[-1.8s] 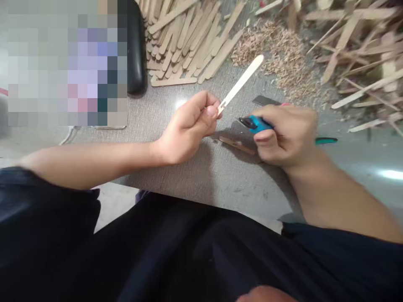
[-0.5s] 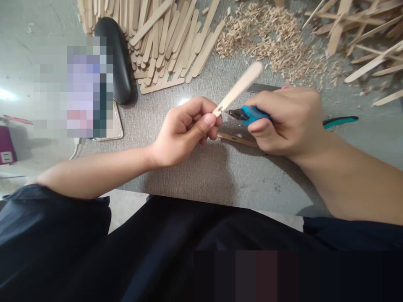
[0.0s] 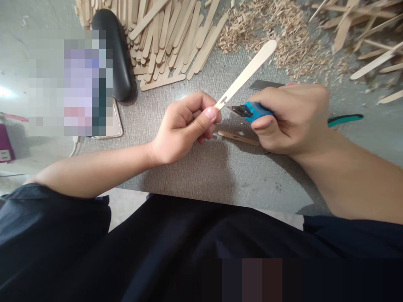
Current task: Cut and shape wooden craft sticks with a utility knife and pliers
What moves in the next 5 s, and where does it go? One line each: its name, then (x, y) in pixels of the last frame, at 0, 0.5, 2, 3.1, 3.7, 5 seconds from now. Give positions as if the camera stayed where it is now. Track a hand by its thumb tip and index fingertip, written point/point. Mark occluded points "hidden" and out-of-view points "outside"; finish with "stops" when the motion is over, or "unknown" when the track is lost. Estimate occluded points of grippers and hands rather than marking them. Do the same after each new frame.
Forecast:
notched wooden craft stick: (224, 101) (219, 103) (224, 126) (227, 130) (229, 130) (225, 135)
blue utility knife: (261, 112) (260, 114) (254, 129) (262, 128) stops
left hand: (235, 103)/(211, 125) (236, 102)/(209, 127) (238, 145)/(214, 145) (233, 152)/(223, 151) (225, 152)/(217, 146) (231, 134)/(220, 139)
right hand: (247, 126)/(242, 118) (247, 127)/(241, 118) (240, 157)/(239, 127) (252, 147)/(246, 127) (254, 141)/(239, 127) (260, 143)/(251, 131)

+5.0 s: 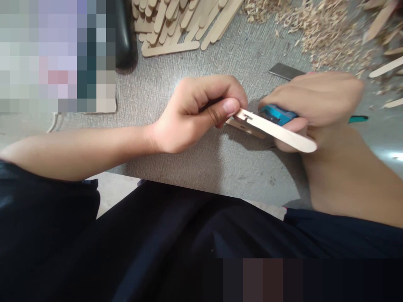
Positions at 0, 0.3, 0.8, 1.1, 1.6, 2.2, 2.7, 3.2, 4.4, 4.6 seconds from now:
notched wooden craft stick: (247, 117) (245, 118) (246, 118) (246, 119) (244, 122) (247, 128) (247, 129) (250, 120) (250, 119) (248, 116)
blue utility knife: (282, 116) (281, 116) (282, 116) (282, 118) (278, 121) (281, 123) (281, 125) (281, 115) (282, 112) (280, 110)
left hand: (272, 112)/(233, 125) (264, 124)/(234, 126) (298, 75)/(251, 107) (293, 85)/(248, 113) (271, 110)/(233, 127) (276, 114)/(235, 135) (302, 112)/(228, 132) (280, 113)/(234, 127) (289, 109)/(229, 130) (288, 108)/(227, 128)
right hand: (280, 133)/(261, 121) (281, 132)/(260, 121) (278, 133)/(260, 121) (281, 132)/(259, 122) (274, 133)/(261, 126) (281, 139)/(256, 127) (282, 141)/(257, 127) (277, 131)/(260, 122) (289, 121)/(258, 121) (285, 112)/(267, 131)

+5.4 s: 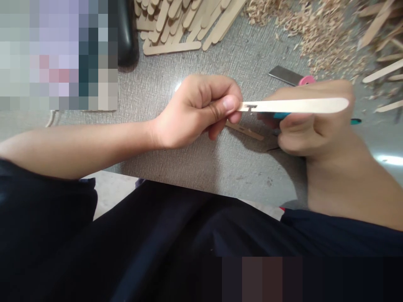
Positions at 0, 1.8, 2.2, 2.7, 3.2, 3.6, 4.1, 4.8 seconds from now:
notched wooden craft stick: (251, 107) (258, 98) (264, 124) (263, 118) (253, 94) (253, 110) (249, 120) (251, 100)
blue utility knife: (282, 116) hidden (351, 112) (352, 103) (314, 124) (294, 135) (260, 150) (287, 106)
left hand: (313, 69)/(229, 119) (279, 107)/(237, 121) (283, 161)/(236, 151) (282, 151)/(239, 143) (282, 101)/(236, 122) (277, 103)/(234, 135) (262, 132)/(233, 121) (272, 107)/(230, 114)

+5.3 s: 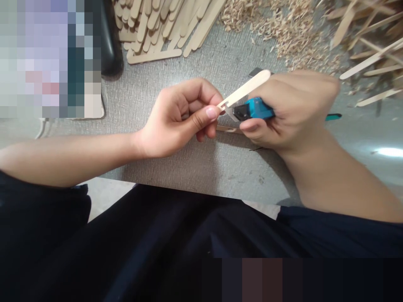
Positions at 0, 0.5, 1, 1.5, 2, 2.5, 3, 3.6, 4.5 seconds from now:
notched wooden craft stick: (224, 105) (219, 122) (222, 130) (218, 130) (217, 131) (219, 133) (215, 128) (217, 131) (222, 133)
blue utility knife: (261, 108) (255, 124) (258, 127) (254, 129) (255, 128) (256, 129) (252, 127) stops
left hand: (239, 113)/(212, 116) (241, 136)/(204, 130) (240, 154)/(204, 138) (232, 152)/(205, 136) (232, 145)/(203, 139) (235, 144)/(204, 140) (220, 140)/(202, 137) (236, 140)/(203, 138) (248, 154)/(206, 140)
right hand: (240, 132)/(239, 109) (230, 148)/(238, 123) (233, 151)/(246, 125) (222, 154)/(239, 124) (230, 154)/(241, 124) (229, 155)/(235, 125) (229, 151)/(231, 124) (233, 153)/(235, 125) (232, 154)/(237, 127)

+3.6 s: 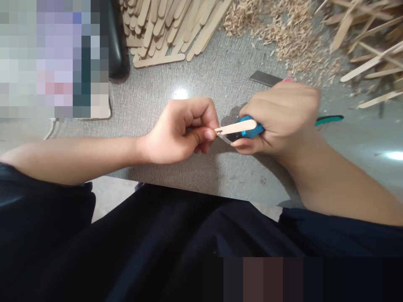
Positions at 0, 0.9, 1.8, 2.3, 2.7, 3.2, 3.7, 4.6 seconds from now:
notched wooden craft stick: (219, 131) (223, 133) (206, 76) (203, 75) (215, 98) (214, 92) (225, 110) (228, 116)
blue utility knife: (254, 128) (251, 127) (246, 96) (251, 94) stops
slotted wooden craft stick: (231, 130) (231, 130) (231, 130) (230, 130) (244, 117) (244, 111) (235, 119) (234, 122)
left hand: (237, 139)/(205, 137) (248, 152)/(208, 139) (226, 66)/(198, 93) (215, 69)/(196, 88) (231, 101)/(202, 111) (235, 86)/(206, 108) (251, 117)/(219, 127) (250, 125)/(221, 129)
right hand: (234, 153)/(237, 127) (234, 153)/(238, 128) (217, 111)/(234, 94) (226, 126)/(232, 132) (235, 121)/(233, 126) (228, 122)/(224, 106) (222, 125)/(221, 118) (218, 130)/(233, 120)

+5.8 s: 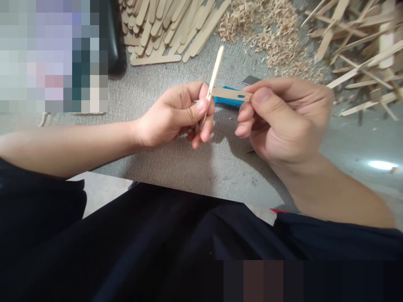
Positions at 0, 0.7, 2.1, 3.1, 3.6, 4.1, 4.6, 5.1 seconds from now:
blue utility knife: (233, 97) (233, 97) (233, 97) (224, 93) (222, 93) (222, 90) (228, 93) (256, 74)
plain wooden craft stick: hidden hidden hidden hidden hidden hidden (144, 40) (184, 51)
left hand: (235, 87)/(202, 115) (243, 110)/(210, 121) (219, 112)/(206, 120) (143, 70)/(145, 66) (144, 52)/(145, 62) (140, 20)/(129, 2) (149, 39)/(148, 31) (162, 62)/(165, 68)
right hand: (245, 88)/(235, 96) (222, 101)/(216, 110) (256, 88)/(245, 82) (229, 101)/(228, 96) (228, 100)/(226, 95) (227, 101)/(226, 92) (229, 101)/(227, 92) (248, 84)/(252, 67)

